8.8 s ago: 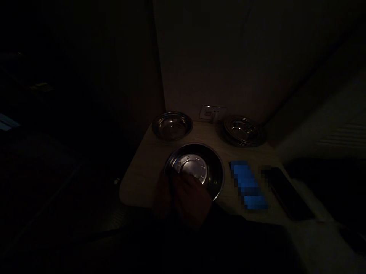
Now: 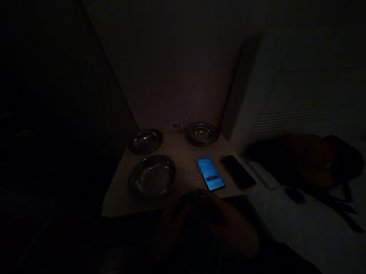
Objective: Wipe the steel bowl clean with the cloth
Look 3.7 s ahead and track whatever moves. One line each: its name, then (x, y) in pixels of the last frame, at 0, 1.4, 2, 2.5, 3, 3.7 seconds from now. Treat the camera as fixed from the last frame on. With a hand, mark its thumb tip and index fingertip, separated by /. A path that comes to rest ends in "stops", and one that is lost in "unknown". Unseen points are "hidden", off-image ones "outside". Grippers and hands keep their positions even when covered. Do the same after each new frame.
large steel bowl: (152, 177) (148, 171) (145, 167) (161, 150) (161, 153) (163, 158)
dark blue cloth: (194, 213) (201, 196) (188, 167) (170, 156) (174, 166) (177, 172)
left hand: (187, 203)/(185, 197) (165, 188)/(161, 176) (136, 163)/(139, 165) (148, 151)/(152, 150) (155, 164)/(157, 159) (158, 173)/(162, 169)
right hand: (204, 226)/(196, 193) (202, 182)/(202, 178) (186, 164)/(182, 157) (170, 162)/(167, 148) (175, 175)/(172, 163) (173, 178)/(174, 169)

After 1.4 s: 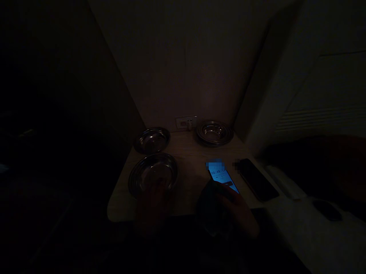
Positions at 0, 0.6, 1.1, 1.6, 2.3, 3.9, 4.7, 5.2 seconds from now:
large steel bowl: (153, 175) (149, 172) (166, 152) (167, 156) (169, 163) (174, 162) (173, 163) (170, 163)
dark blue cloth: (212, 207) (197, 174) (177, 162) (181, 171) (184, 178) (176, 168) (173, 162) (176, 154)
left hand: (172, 194)/(168, 180) (139, 168)/(143, 168) (152, 154)/(157, 151) (160, 168)/(163, 162) (164, 179)/(168, 174) (162, 178)/(167, 173) (162, 180)/(166, 173) (160, 179)/(164, 172)
right hand: (214, 192)/(212, 185) (195, 170)/(190, 161) (177, 168)/(174, 152) (183, 182)/(179, 168) (181, 185)/(181, 175) (169, 172)/(163, 168) (171, 162)/(166, 158) (170, 162)/(164, 154)

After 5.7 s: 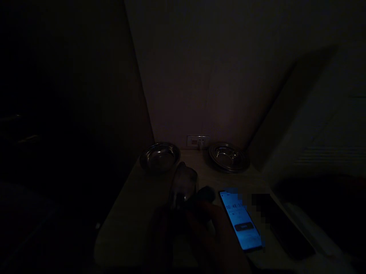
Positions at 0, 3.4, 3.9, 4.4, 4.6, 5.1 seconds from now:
large steel bowl: (182, 194) hidden hidden (189, 205) (190, 196) (188, 200)
dark blue cloth: (200, 205) (206, 180) (213, 191) (203, 177) (210, 196) (208, 215)
right hand: (194, 225)/(192, 204) (193, 211)/(184, 196) (196, 209)/(184, 195) (196, 198)/(185, 181) (195, 222)/(182, 201) (207, 243)/(192, 223)

